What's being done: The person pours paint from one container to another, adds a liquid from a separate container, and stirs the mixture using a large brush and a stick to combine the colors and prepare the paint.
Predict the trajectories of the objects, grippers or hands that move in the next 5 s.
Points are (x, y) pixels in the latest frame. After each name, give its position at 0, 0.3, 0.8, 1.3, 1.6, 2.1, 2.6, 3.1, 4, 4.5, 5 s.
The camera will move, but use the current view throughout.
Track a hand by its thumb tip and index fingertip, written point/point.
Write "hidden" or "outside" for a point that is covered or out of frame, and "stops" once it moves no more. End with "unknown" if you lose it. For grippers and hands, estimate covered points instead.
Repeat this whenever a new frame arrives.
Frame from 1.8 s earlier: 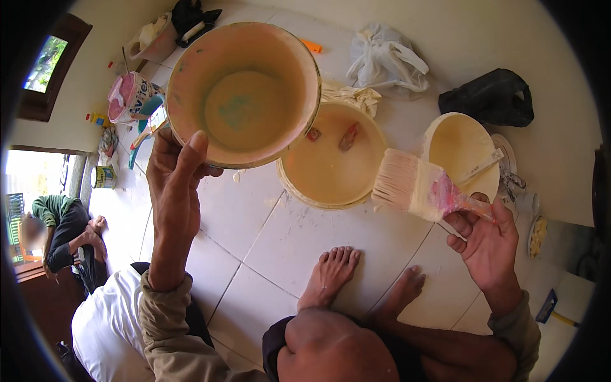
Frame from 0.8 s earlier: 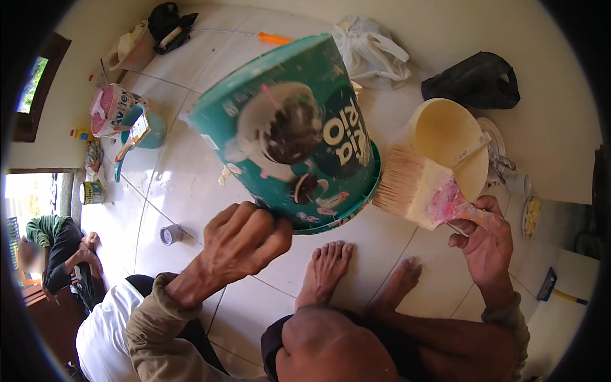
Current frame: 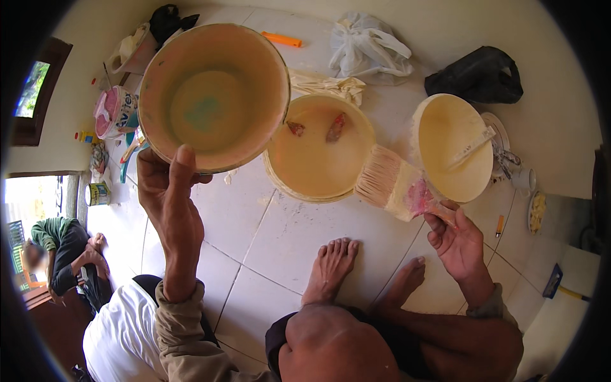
small green printed bucket: (214, 98) (218, 110) (222, 117) (218, 119) (216, 122) (214, 115) (211, 117) (209, 118) (168, 102) (426, 215) (419, 260)
wide pink-stained paintbrush: (406, 191) (382, 185) (375, 174) (385, 181) (401, 194) (375, 164) (388, 183) (376, 162) (479, 207) (533, 186) (517, 156)
left hand: (182, 147)/(175, 152) (184, 156)/(179, 161) (186, 166)/(180, 168) (185, 171)/(178, 168) (183, 170)/(178, 170) (175, 169)/(172, 165) (171, 171)/(169, 166) (169, 170)/(168, 167) (94, 202)/(107, 162) (293, 256)/(287, 167) (402, 250)/(389, 241)
right hand: (463, 208)/(443, 200) (444, 211)/(424, 197) (423, 210)/(408, 182) (433, 214)/(417, 186) (451, 225)/(435, 194) (425, 195)/(398, 169) (439, 223)/(412, 194) (433, 193)/(413, 155) (506, 244)/(498, 235) (518, 207)/(512, 215) (500, 177)/(498, 164)

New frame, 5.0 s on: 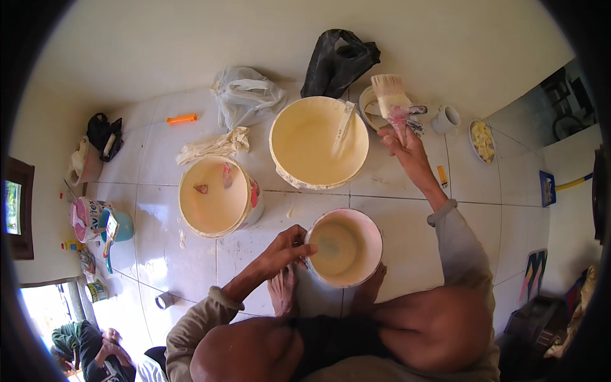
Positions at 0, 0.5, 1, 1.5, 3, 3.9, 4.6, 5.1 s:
wide pink-stained paintbrush: (395, 107) (365, 84) (355, 85) (377, 99) (497, 159) (514, 179) (529, 199) (531, 206)
large cream paint bucket: (319, 142) (319, 142) (319, 147) (326, 152) (368, 158) (380, 169) (386, 171) (389, 176)
flat paint-coated stirring stick: (344, 125) (344, 125) (344, 125) (344, 125) (417, 161) (428, 172) (440, 181) (444, 187)
left hand: (316, 246)/(308, 243) (280, 193)/(284, 199) (280, 174)/(282, 177) (290, 172)/(287, 171) (310, 201)/(302, 178) (315, 206)/(304, 183) (318, 213)/(304, 192) (317, 217)/(303, 198)
right hand: (385, 137)/(384, 126) (352, 110)/(364, 110) (348, 116)/(358, 115) (359, 129)/(367, 131) (429, 164)/(453, 167) (448, 173)/(468, 180) (461, 188)/(479, 194) (465, 193)/(483, 198)

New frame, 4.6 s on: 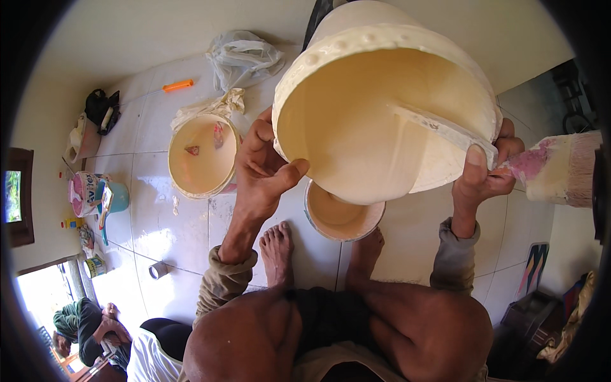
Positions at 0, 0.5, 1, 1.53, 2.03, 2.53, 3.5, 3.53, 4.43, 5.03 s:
small green printed bucket: (345, 216) (345, 216) (345, 216) (345, 216) (345, 216) (345, 216) (345, 216) (345, 216) (345, 202) (349, 197)
wide pink-stained paintbrush: (546, 167) (550, 175) (538, 138) (480, 70) (470, 78) (360, 186) (398, 185) (397, 184) (400, 181) (407, 174)
large cream paint bucket: (382, 115) (385, 117) (383, 120) (363, 119) (348, 109) (334, 103) (295, 93) (296, 92) (300, 81) (300, 81)
flat paint-coated stirring stick: (446, 131) (451, 135) (437, 135) (414, 121) (320, 63) stops
left hand: (306, 164)/(290, 140) (304, 169)/(289, 146) (308, 173)/(293, 143) (297, 156)/(294, 136) (284, 139)/(278, 130) (275, 126)/(276, 122) (261, 115)/(258, 116) (262, 115)/(260, 116) (310, 215)/(306, 217) (319, 214)/(312, 212)
right hand: (470, 146)/(490, 157) (476, 149)/(495, 161) (466, 144)/(481, 149) (438, 106)/(447, 109) (474, 112)/(454, 110) (389, 208)/(403, 209) (415, 215)/(415, 202) (415, 213)/(415, 200) (425, 215)/(411, 209) (450, 239)/(431, 202)

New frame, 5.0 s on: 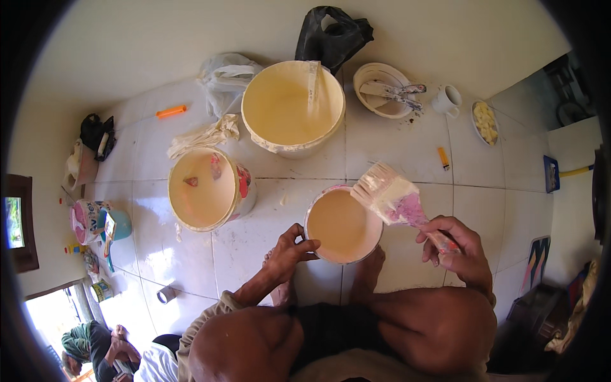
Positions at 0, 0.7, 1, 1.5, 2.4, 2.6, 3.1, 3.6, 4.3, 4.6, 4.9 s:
small green printed bucket: (344, 224) (350, 204) stops
wide pink-stained paintbrush: (398, 202) (440, 174) (407, 172) (407, 171) (275, 180) (234, 188) (159, 177) (176, 175) (141, 215) (133, 217) (142, 240)
flat paint-coated stirring stick: (313, 87) (313, 87) (313, 87) (313, 87) (313, 87) (313, 87) (321, 100) (343, 109) (376, 140) (389, 201) (369, 222)
left hand: (317, 240)/(310, 238) (213, 243)/(218, 238) (176, 224)/(186, 220) (189, 235)/(199, 234) (317, 211)/(332, 210) (268, 209)/(295, 214) (175, 210)/(189, 219) (180, 211)/(199, 209) (162, 237)/(173, 241) (158, 243)/(168, 248) (209, 321)/(213, 316)
right hand: (441, 262)/(423, 227) (449, 217)/(439, 191) (429, 214)/(417, 184) (430, 202)/(416, 185) (320, 215)/(324, 195) (323, 134)/(320, 126) (339, 77)/(337, 76) (370, 94)/(369, 90) (437, 159)/(431, 163) (428, 203)/(427, 196) (388, 229)/(382, 223)

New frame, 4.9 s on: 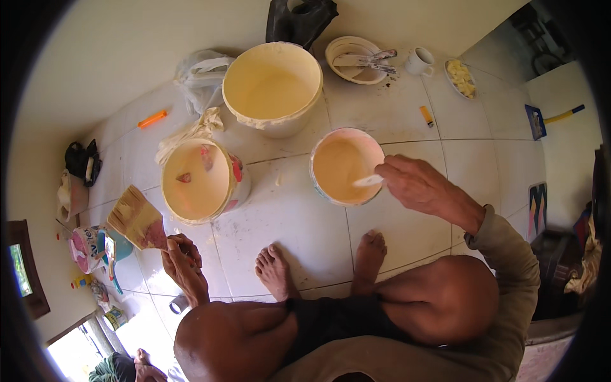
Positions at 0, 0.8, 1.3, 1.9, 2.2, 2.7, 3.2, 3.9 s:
wide pink-stained paintbrush: (144, 227) (134, 223) (137, 206) (135, 182) (132, 174) (162, 156) (183, 135) (205, 110)
white bucket with red label: (202, 180) (202, 180) (198, 181) (198, 181) (209, 187) (268, 200) (294, 194) (309, 188)
flat paint-coated stirring stick: (370, 180) (378, 167) (384, 163) stops
left hand: (226, 302)/(230, 299) (218, 283)/(216, 272) (172, 205)/(170, 216) (173, 191)/(165, 198) (173, 197)/(170, 191) (213, 203)/(204, 200) (234, 195)/(215, 193) (250, 180)/(226, 175)
right hand: (391, 183)/(384, 177) (402, 168)/(400, 164) (388, 165)/(390, 142) (221, 191)/(233, 188) (242, 201)/(253, 201) (312, 217)/(304, 224) (335, 212)/(322, 216) (344, 207)/(321, 207)

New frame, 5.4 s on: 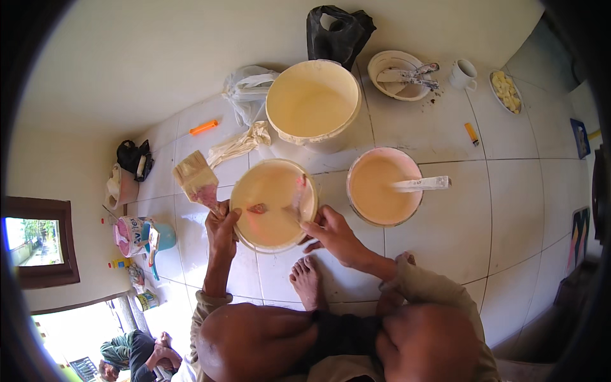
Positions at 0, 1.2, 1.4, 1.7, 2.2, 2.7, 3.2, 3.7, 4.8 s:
wide pink-stained paintbrush: (200, 183) (126, 192) (120, 199) (147, 222) (192, 218) (199, 212) (207, 212) (212, 203) (209, 211)
white bucket with red label: (273, 205) (232, 203) stops
flat paint-coated stirring stick: (421, 184) (388, 172) (410, 176) (391, 166) (410, 168) (400, 192) (420, 169) (396, 177) (416, 180)
left hand: (236, 210)/(226, 213) (163, 231)/(164, 246) (151, 261)/(159, 262) (173, 299)/(182, 299) (180, 266)/(214, 279) (188, 261)/(224, 274) (192, 258)/(228, 270) (195, 250)/(233, 262) (195, 260)/(233, 272)
right hand: (302, 222)/(308, 222) (384, 176)/(391, 166) (404, 175)/(409, 170) (394, 167)/(396, 161) (408, 169)/(409, 165) (404, 187)/(403, 181) (409, 172)/(412, 167) (400, 177)/(400, 172) (413, 177)/(416, 171)

